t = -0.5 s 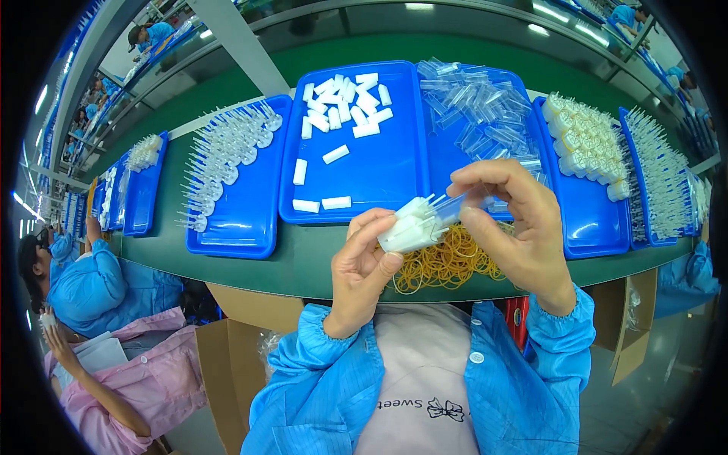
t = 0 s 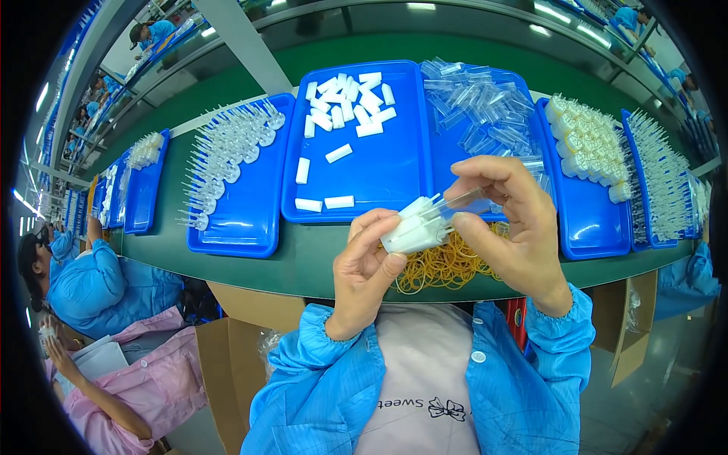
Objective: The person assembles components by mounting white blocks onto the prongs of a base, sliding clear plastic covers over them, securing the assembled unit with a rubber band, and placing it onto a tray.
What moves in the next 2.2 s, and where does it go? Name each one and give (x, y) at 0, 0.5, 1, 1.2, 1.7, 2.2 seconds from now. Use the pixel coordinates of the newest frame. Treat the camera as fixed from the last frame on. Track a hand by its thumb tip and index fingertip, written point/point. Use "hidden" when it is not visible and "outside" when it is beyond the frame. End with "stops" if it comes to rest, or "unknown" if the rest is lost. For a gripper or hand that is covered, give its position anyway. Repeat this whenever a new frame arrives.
white pronged base with white blocks: (415, 227) (410, 230) (400, 233) (401, 235) (405, 244) (408, 239)
clear plastic cover: (462, 202) (458, 218) (445, 240) (444, 244) (450, 248) (452, 239)
left hand: (404, 258)/(398, 218) (402, 256)/(392, 216) (403, 252)/(398, 221) (406, 254)/(399, 225) (409, 260)/(406, 237) (413, 254)/(410, 231)
right hand: (463, 215)/(456, 171) (449, 232)/(452, 190) (442, 255)/(450, 219) (440, 260)/(450, 227) (439, 267)/(460, 227) (447, 254)/(458, 216)

